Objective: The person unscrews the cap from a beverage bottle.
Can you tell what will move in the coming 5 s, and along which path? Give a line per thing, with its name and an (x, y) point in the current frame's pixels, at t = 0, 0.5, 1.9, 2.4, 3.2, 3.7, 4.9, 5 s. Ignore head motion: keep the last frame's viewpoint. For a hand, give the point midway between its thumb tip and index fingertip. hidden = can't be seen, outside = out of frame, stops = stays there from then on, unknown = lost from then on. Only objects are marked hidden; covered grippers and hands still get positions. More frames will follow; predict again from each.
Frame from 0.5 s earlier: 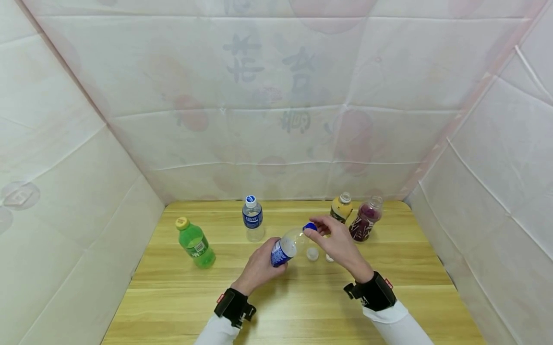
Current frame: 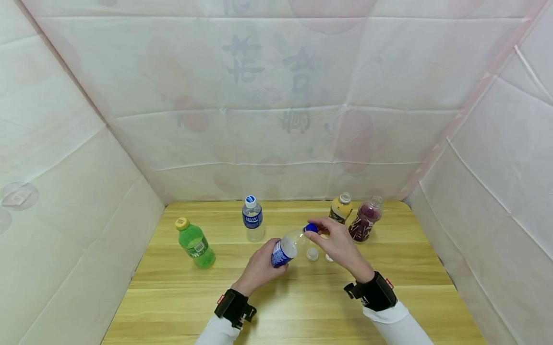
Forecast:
blue bottle cap: (311, 229) (311, 229) (319, 228) (330, 235) (343, 249) (344, 254) hidden hidden
right hand: (303, 230) (303, 230) (313, 230) (325, 238) (338, 251) (339, 258) (329, 244) (325, 242)

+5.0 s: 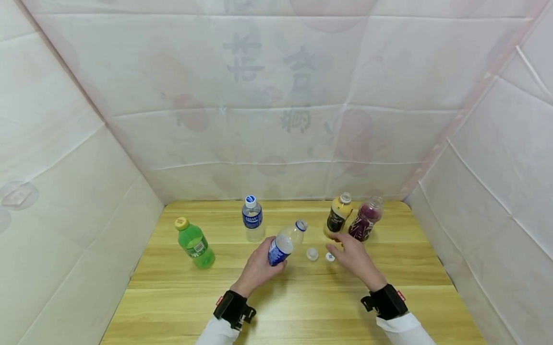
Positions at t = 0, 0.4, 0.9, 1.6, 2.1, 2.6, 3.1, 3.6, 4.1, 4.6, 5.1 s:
clear bottle with blue and white label: (283, 245) (285, 244) (290, 244) (290, 245) (294, 235) (304, 218) stops
left hand: (278, 254) (280, 253) (285, 252) (286, 252) (281, 250) (269, 255) (264, 256) (264, 257) (262, 256) (258, 250) (246, 227)
right hand: (325, 242) (316, 234) (303, 234) (296, 237) (303, 224) (307, 209) (306, 205) (305, 206) (304, 204) (311, 204) (323, 215)

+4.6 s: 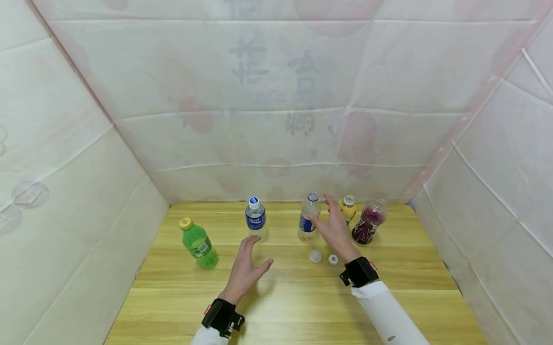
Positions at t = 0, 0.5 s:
left hand: (261, 251) (249, 228)
right hand: (314, 206) (326, 217)

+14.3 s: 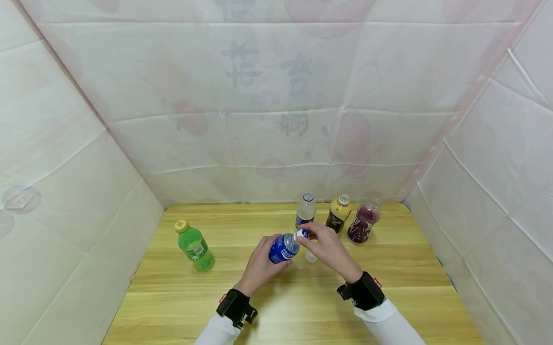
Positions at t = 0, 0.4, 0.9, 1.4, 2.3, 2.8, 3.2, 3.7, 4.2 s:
blue-labeled Pocari Sweat bottle: (282, 249) (282, 249) (281, 249) (270, 245) (266, 244) (266, 244) stops
white cap with blue logo: (302, 234) (303, 235) (305, 232) (310, 234) (296, 250) (292, 253) stops
left hand: (282, 251) (283, 251) (281, 251) (270, 246) (267, 243) (266, 244) stops
right hand: (293, 236) (294, 237) (298, 235) (303, 236) (287, 254) (284, 258) stops

